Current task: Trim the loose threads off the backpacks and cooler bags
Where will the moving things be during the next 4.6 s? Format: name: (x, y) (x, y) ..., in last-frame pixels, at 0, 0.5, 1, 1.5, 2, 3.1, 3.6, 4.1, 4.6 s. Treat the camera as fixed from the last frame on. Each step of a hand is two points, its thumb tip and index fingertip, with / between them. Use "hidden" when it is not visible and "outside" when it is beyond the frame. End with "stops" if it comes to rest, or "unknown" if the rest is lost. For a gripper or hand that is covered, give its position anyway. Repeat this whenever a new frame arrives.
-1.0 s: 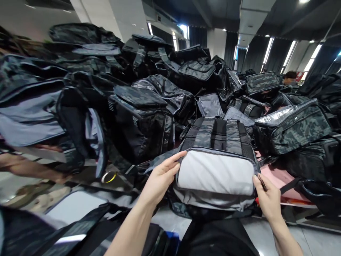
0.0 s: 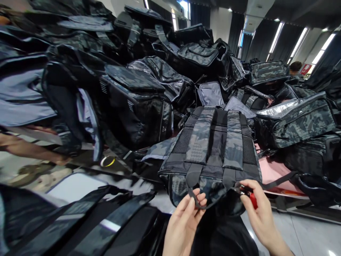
red-handled thread snips: (249, 196) (209, 190) (210, 191) (219, 191) (214, 190) (214, 193) (215, 191) (249, 204) (239, 202)
left hand: (195, 200)/(197, 193) (201, 200)/(201, 194) (197, 201)/(193, 195) (196, 199)/(196, 192) (197, 199)/(198, 193) (198, 201)/(197, 193) (198, 201)/(198, 194) (222, 207)/(220, 195) (221, 199)/(221, 195)
right hand: (242, 196)/(241, 184) (210, 191)/(206, 190) (211, 191)/(207, 190) (216, 190)/(213, 186) (215, 190)/(211, 191) (215, 195)/(210, 192) (218, 193)/(213, 191) (246, 203)/(245, 194) (237, 207)/(236, 197)

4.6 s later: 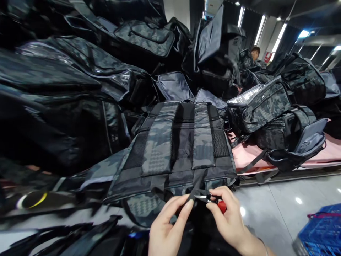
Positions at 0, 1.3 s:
red-handled thread snips: (213, 200) (206, 197)
left hand: (192, 204)/(192, 199) (191, 213)/(191, 208)
right hand: (212, 205)/(210, 196) (195, 193)/(200, 199)

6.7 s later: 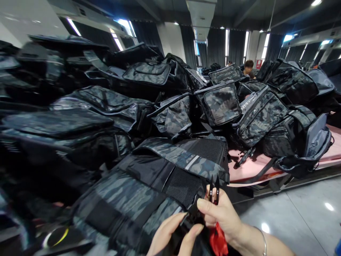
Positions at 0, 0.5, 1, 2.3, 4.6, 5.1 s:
camouflage backpack with black mesh back: (157, 192) (158, 194) (156, 197) (152, 194) hidden (176, 190)
red-handled thread snips: (214, 199) (217, 198) (216, 203) (201, 201) hidden hidden
right hand: (199, 204)/(208, 202) (202, 199)/(211, 199) (199, 205)/(207, 203) (198, 201)/(196, 201) unknown

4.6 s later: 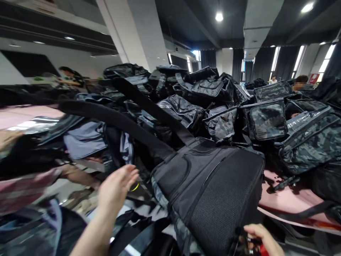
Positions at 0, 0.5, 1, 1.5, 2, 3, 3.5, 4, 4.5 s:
camouflage backpack with black mesh back: hidden (216, 185) (231, 193) (230, 186) (230, 186) (231, 189) (232, 187) (232, 186) (233, 183)
red-handled thread snips: hidden hidden (257, 170) (230, 174) (229, 180) (233, 171) (232, 178) (230, 181) (232, 170)
left hand: (132, 166)/(133, 169) (161, 170)/(158, 177) (196, 194)/(197, 191) (209, 175)/(208, 182) (210, 175)/(209, 182) (213, 178)/(214, 183) (205, 171)/(203, 178) (206, 172)/(203, 180) (195, 175)/(192, 198)

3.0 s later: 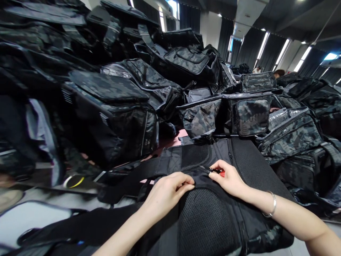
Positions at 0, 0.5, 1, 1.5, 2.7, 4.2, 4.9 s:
camouflage backpack with black mesh back: (213, 196) (216, 194) (216, 195) (217, 192) (217, 192) (211, 191) (209, 189)
red-handled thread snips: (217, 172) (214, 180) (211, 183) (215, 172) (222, 165) (217, 164) (196, 165)
left hand: (192, 184)/(193, 188) (182, 176)/(179, 183) (183, 179)/(179, 189) (167, 194)/(162, 223) (218, 252)/(229, 226) (166, 161)/(168, 161) (173, 175)/(168, 166)
right hand: (210, 174)/(210, 171) (208, 184)/(208, 181) (205, 186)/(205, 183) (208, 175)/(209, 174) (216, 164)/(217, 163) (211, 165)/(212, 164) (187, 168)/(189, 163)

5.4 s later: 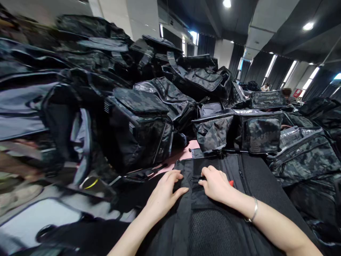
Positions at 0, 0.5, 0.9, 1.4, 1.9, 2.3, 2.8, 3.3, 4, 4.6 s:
camouflage backpack with black mesh back: (221, 208) (221, 208) (222, 207) (221, 207) (222, 207) (221, 206) (223, 206) (223, 208) (226, 217) (228, 220)
red-handled thread snips: (208, 180) (207, 179) (207, 170) (209, 178) (207, 177) (208, 170) (208, 170) (207, 171) (201, 182) (207, 199)
left hand: (187, 188)/(182, 180) (187, 187)/(183, 180) (190, 177)/(188, 180) (187, 169)/(187, 171) (187, 171)/(187, 175) (172, 165)/(176, 163) (187, 170)/(186, 173) (182, 169)/(183, 169) (172, 198)/(177, 192) (173, 213)/(174, 221)
right hand: (201, 182)/(202, 178) (199, 179)/(201, 176) (203, 172)/(204, 170) (202, 179)/(204, 176) (202, 178)/(202, 177) (203, 172)/(204, 168) (203, 171)/(204, 168) (202, 173)/(203, 169) (196, 185)/(198, 180) (201, 201)/(202, 194)

